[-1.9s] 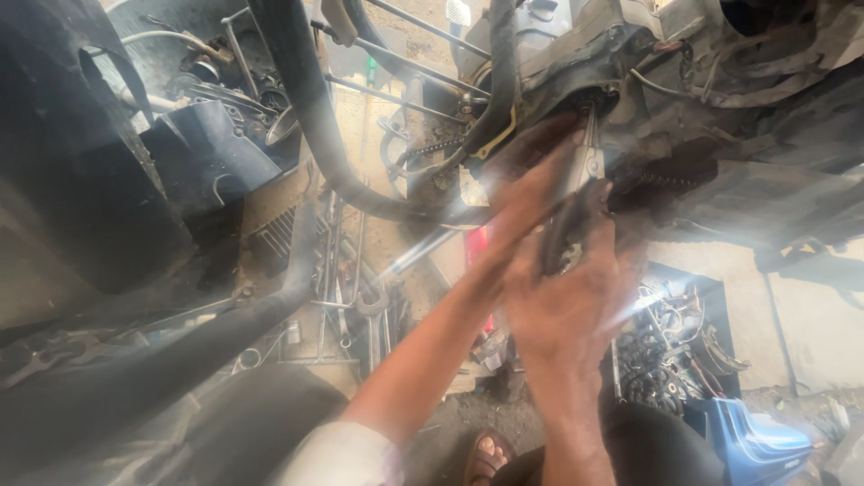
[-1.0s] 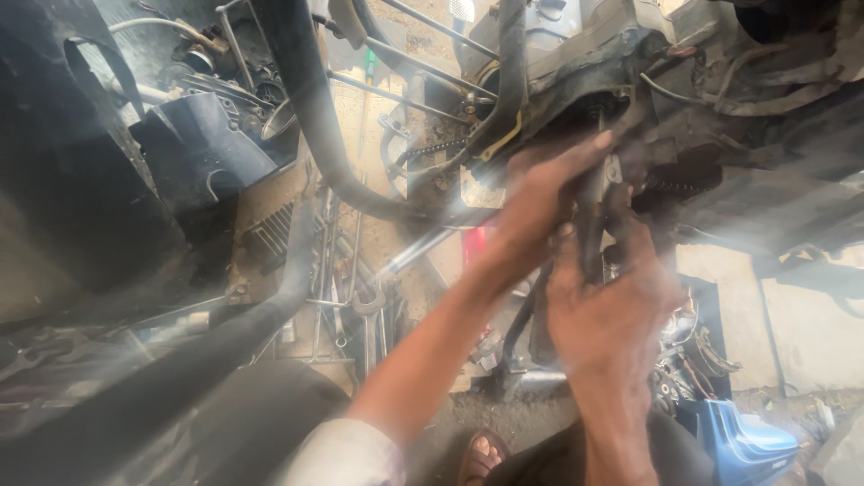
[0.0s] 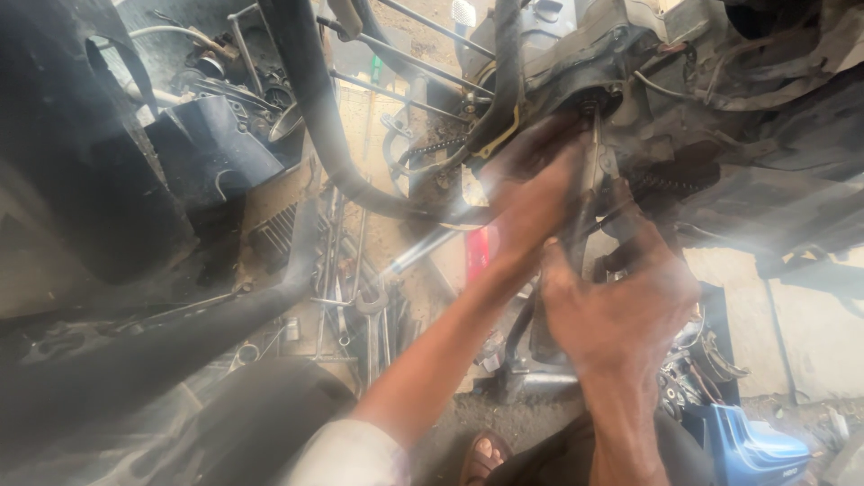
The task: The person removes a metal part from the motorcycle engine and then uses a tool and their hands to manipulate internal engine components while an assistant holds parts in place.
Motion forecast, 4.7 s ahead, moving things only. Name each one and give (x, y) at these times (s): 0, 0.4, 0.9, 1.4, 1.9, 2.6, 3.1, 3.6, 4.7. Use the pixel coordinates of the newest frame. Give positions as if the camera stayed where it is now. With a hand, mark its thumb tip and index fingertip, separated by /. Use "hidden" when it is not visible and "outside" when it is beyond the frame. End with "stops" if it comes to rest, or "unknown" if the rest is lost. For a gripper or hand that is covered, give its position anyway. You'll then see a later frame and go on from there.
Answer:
long-nose pliers with dark handles: (598, 186) (608, 186) (601, 188) (617, 177) (611, 179) (607, 184) (601, 186) (626, 190) (676, 205)
left hand: (580, 137)/(573, 114) (574, 144)/(568, 123) (568, 139)/(560, 115) (569, 142)/(565, 123) (557, 129)/(551, 110) (553, 134)/(544, 111) (535, 142)/(526, 111) (583, 138)/(558, 111) (586, 121)/(580, 103)
right hand: (560, 244)/(606, 192) (572, 242)/(617, 187) (546, 243)/(605, 225) (538, 241)/(627, 201) (548, 243)/(611, 197) (552, 246)/(605, 214) (557, 246)/(603, 210) (565, 242)/(628, 204) (691, 214)/(673, 229)

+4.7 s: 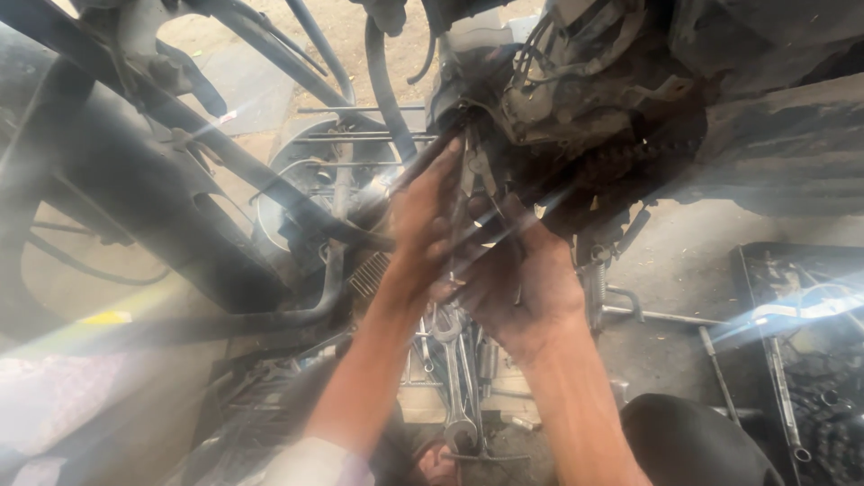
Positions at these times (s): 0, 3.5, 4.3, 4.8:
left hand: (453, 149)/(461, 135) (375, 243)/(388, 239) (395, 232)/(405, 227) (431, 200)/(433, 187)
right hand: (514, 192)/(476, 211) (451, 354)/(450, 351) (449, 366)/(464, 362) (464, 342)/(464, 342)

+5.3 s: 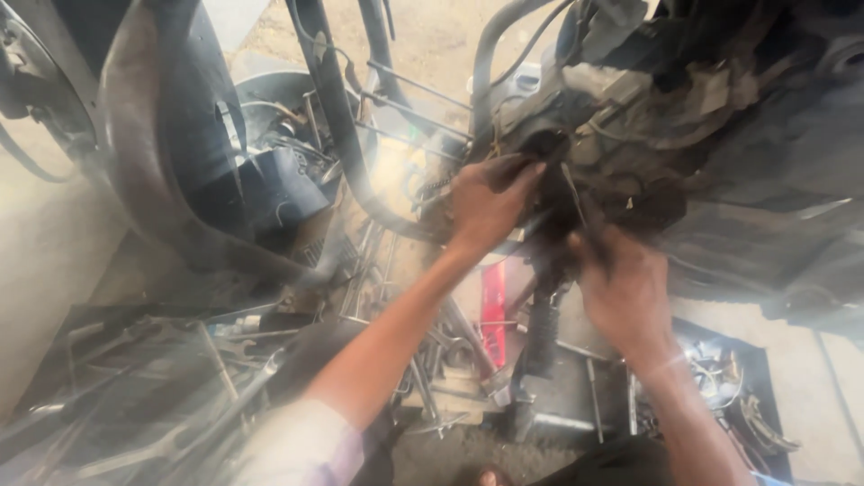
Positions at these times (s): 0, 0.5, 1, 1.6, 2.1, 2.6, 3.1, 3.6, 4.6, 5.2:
screwdriver with dark green handle: (586, 223) (579, 201) (570, 189) (577, 187) (583, 196) (590, 192) (582, 185) (575, 196) (577, 206) (581, 196)
left hand: (538, 167)/(534, 157) (541, 155)/(536, 148) (535, 154)/(527, 141) (528, 162)/(520, 146) (531, 163)/(525, 146) (532, 166)/(528, 148) (536, 157)/(529, 136) (549, 160)/(553, 144) (551, 151)/(548, 135) (551, 152)/(550, 136)
right hand: (577, 241)/(577, 218) (574, 209)/(575, 180) (567, 202)/(568, 179) (594, 211)/(579, 178) (602, 223)/(601, 218) (602, 216)/(616, 210) (583, 204)/(577, 180) (577, 224)/(576, 193) (588, 227)/(580, 213) (581, 207)/(579, 182)

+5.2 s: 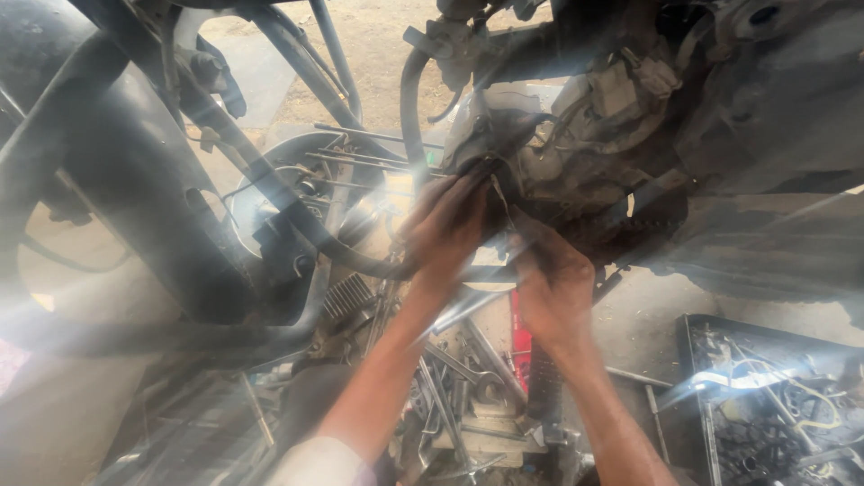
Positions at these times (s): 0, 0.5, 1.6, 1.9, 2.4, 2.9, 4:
screwdriver with dark green handle: (517, 227) (513, 218) (515, 217) (517, 218) (532, 206) (533, 191) (544, 178)
left hand: (480, 187)/(470, 174) (469, 188)/(467, 177) (467, 195)/(462, 181) (466, 194)/(462, 181) (475, 202)/(464, 182) (463, 199)/(455, 181) (468, 201)/(452, 184)
right hand: (515, 240)/(515, 211) (515, 242)/(509, 227) (516, 231)/(510, 208) (521, 229)/(514, 215) (541, 221)/(528, 204) (539, 206)/(531, 183) (566, 200)/(545, 168)

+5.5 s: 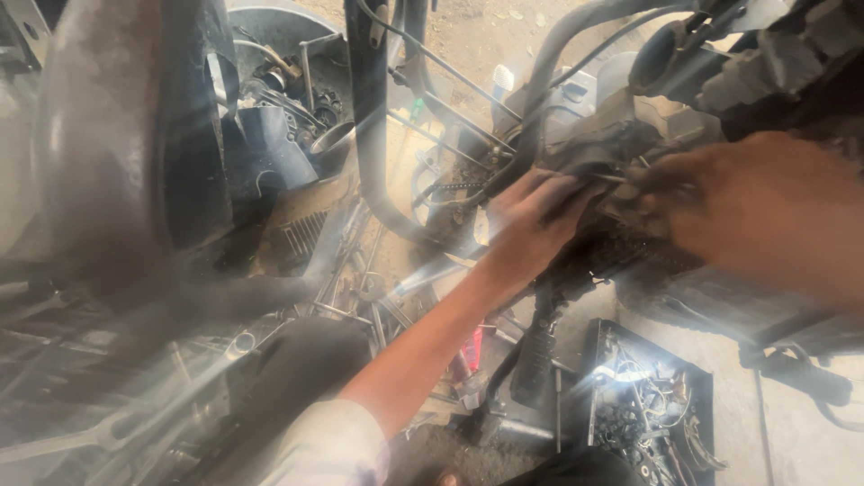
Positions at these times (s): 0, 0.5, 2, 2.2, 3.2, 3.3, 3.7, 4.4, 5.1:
screwdriver with dark green handle: (648, 185) (660, 188) (592, 237) (593, 234) (611, 225) (611, 224) (621, 215) (631, 191) (639, 170)
left hand: (590, 193)/(589, 174) (590, 190)/(583, 173) (572, 195)/(583, 177) (565, 201)/(579, 178) (566, 191)/(574, 174) (567, 190)/(572, 175) (573, 191)/(573, 174) (580, 194)/(574, 178) (582, 177)/(573, 158)
right hand: (669, 213)/(655, 200) (674, 214)/(678, 195) (593, 248)/(588, 243) (589, 248)/(592, 233) (610, 242)/(608, 221) (614, 244)/(606, 222) (625, 233)/(614, 211) (679, 241)/(667, 219) (672, 202)/(646, 169)

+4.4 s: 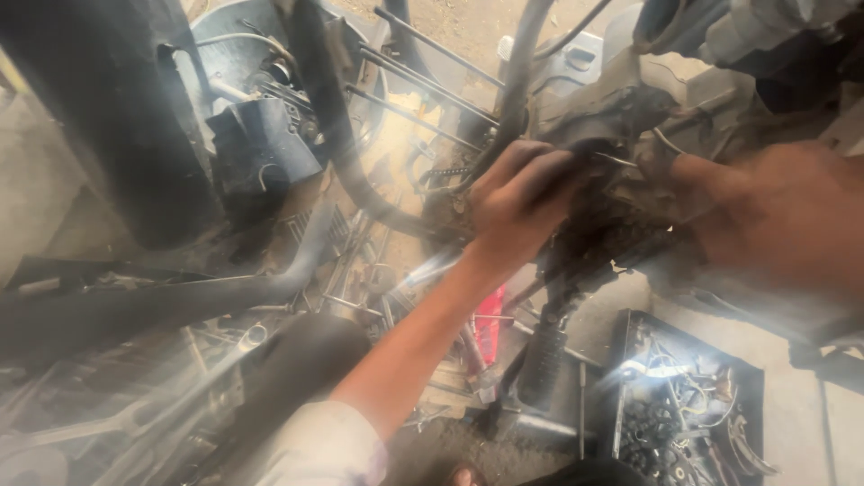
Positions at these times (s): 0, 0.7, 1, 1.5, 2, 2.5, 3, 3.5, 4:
screwdriver with dark green handle: (653, 170) (654, 145) (638, 138) hidden hidden hidden hidden (625, 150) hidden
left hand: (585, 174)/(577, 155) (585, 154)/(573, 132) (587, 156)/(580, 132) (589, 157)/(581, 136) (593, 158)/(586, 141) (603, 158)/(589, 144) (611, 190)/(607, 166) (603, 179)/(597, 149) (587, 176)/(582, 155)
right hand: (708, 226)/(695, 201) (701, 181)/(671, 144) (678, 175)/(653, 156) (633, 193)/(658, 157) (628, 193)/(667, 169) (654, 164)/(658, 136) (671, 180)/(670, 146) (678, 157)/(672, 134) (616, 89)/(636, 47)

